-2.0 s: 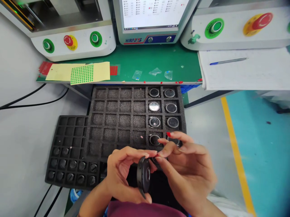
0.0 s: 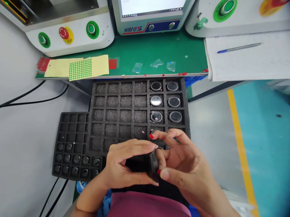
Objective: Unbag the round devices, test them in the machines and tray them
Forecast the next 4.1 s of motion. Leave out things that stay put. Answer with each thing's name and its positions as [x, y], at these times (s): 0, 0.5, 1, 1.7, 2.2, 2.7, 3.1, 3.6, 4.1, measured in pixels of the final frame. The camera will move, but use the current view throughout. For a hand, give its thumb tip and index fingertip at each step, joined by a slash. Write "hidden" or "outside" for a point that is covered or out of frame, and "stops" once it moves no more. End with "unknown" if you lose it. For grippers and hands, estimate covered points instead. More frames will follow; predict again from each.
round black smartwatch body: [153, 165] [153, 166] [146, 165] [141, 148] [150, 151] [161, 155] [151, 153] [156, 151] [157, 151]
left hand: [161, 191]/[157, 146] [159, 192]/[157, 148] [155, 194]/[151, 150] [142, 145]/[150, 151] [156, 156]/[165, 152] [165, 161]/[169, 151] [141, 138]/[155, 153] [150, 143]/[160, 152] [159, 151]/[165, 160]
right hand: [159, 171]/[171, 141] [157, 172]/[169, 143] [149, 173]/[152, 137] [154, 145]/[155, 134] [156, 147]/[159, 139] [162, 145]/[165, 138] [171, 139]/[160, 131] [163, 144]/[162, 131] [162, 141]/[167, 134]

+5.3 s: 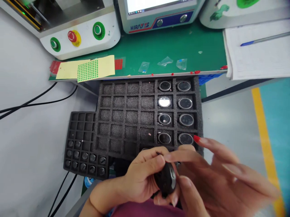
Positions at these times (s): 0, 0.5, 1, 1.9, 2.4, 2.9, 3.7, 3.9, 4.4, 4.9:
round black smartwatch body: [165, 176] [130, 130] stops
round black smartwatch body: [78, 145] [78, 145] [76, 149] [96, 146] [129, 146] [127, 129] [143, 132] [150, 139] [153, 177] [149, 162]
small clear plastic bag: hidden hidden hidden [107, 142] [137, 145] [230, 93] [200, 60] stops
left hand: [158, 148]/[168, 168] [132, 132]/[129, 125] [79, 143]/[77, 143] [93, 144]/[106, 136] [128, 148]/[136, 136] [126, 131]/[133, 123] [150, 135]/[146, 137] [156, 147]/[155, 140] [164, 216]/[160, 158] [159, 189]/[151, 146]

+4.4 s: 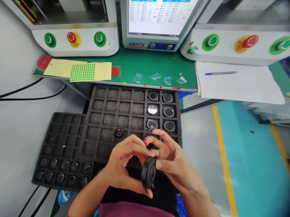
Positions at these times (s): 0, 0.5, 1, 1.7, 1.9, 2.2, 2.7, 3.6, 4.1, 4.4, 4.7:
round black smartwatch body: [149, 172] [143, 157] [144, 160] [145, 160] [141, 143] [138, 146] [143, 147] [149, 151] [153, 152] [149, 150] [150, 152]
left hand: [158, 208]/[154, 155] [152, 185]/[146, 146] [152, 189]/[150, 148] [148, 189]/[152, 144] [139, 153]/[154, 140] [142, 152]/[147, 155] [149, 157]/[155, 156] [154, 163]/[163, 152] [154, 165]/[160, 162] [152, 162]/[160, 155] [152, 163]/[159, 161]
right hand: [154, 161]/[156, 134] [153, 160]/[161, 148] [151, 168]/[158, 147] [155, 164]/[152, 142] [167, 148]/[160, 138] [149, 150]/[141, 140] [147, 152]/[140, 141] [157, 150]/[143, 147] [165, 157]/[142, 143] [158, 159]/[141, 143] [165, 158]/[140, 144]

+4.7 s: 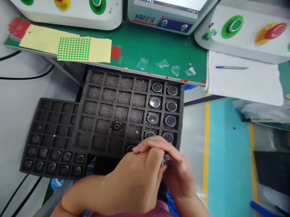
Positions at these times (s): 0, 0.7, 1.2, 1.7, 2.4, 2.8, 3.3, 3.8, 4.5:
round black smartwatch body: [117, 126] [117, 126] [117, 126] [117, 126] [117, 126] [117, 126] [118, 124] [117, 125] [113, 121]
round black smartwatch body: [165, 159] [176, 161] [160, 155] [152, 161] [154, 167] [151, 162] [156, 134] [150, 126] [149, 122]
left hand: [158, 164]/[164, 161] [171, 168]/[175, 154] [163, 158]/[171, 156] [150, 138]/[165, 167] [158, 147]/[164, 164] [158, 141]/[162, 155] [120, 128]/[123, 122] [117, 127]/[119, 119] [109, 127]/[115, 120]
right hand: [179, 163]/[148, 145] [192, 159]/[164, 151] [185, 162]/[156, 136] [164, 205]/[191, 145] [162, 207]/[190, 150] [149, 175]/[169, 165] [150, 136]/[170, 131] [145, 128]/[158, 127] [146, 124]/[153, 124]

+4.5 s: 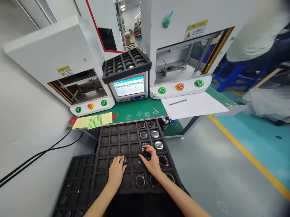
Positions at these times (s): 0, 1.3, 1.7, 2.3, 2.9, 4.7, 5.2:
round black smartwatch body: [125, 160] [130, 110] [130, 110] [130, 110] hidden hidden hidden
round black smartwatch body: [146, 153] [144, 108] [144, 108] [144, 108] [144, 108] hidden [169, 68]
round black smartwatch body: hidden [91, 85] [96, 92] [104, 103] [128, 106] [122, 113] [122, 113]
round black smartwatch body: hidden [163, 66] [170, 66] [175, 61] hidden [156, 105] [156, 105]
left hand: [121, 164]/[124, 158] [103, 94]/[102, 95] unknown
right hand: [141, 153]/[146, 152] [158, 90]/[160, 90] [171, 60]/[171, 61] [174, 62]/[175, 64] [146, 107]/[144, 102] unknown

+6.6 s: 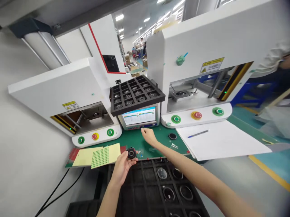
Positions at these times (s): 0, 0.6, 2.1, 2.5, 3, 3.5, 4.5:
round black smartwatch body: [131, 153] outside [135, 197] [143, 194] [157, 190] [158, 194] outside
small clear plastic bag: [174, 146] [174, 146] [171, 144] [168, 152] [160, 200] [160, 193] [158, 216]
left hand: [128, 148]/[134, 150] outside [140, 195]/[138, 191] [148, 195]/[144, 192] [158, 197]/[158, 186] [162, 200]/[160, 189] outside
right hand: [136, 129]/[137, 129] outside [171, 136]/[172, 133] [175, 155]/[180, 144] [175, 202]/[182, 186] [170, 201]/[180, 187] [213, 201]/[224, 199]

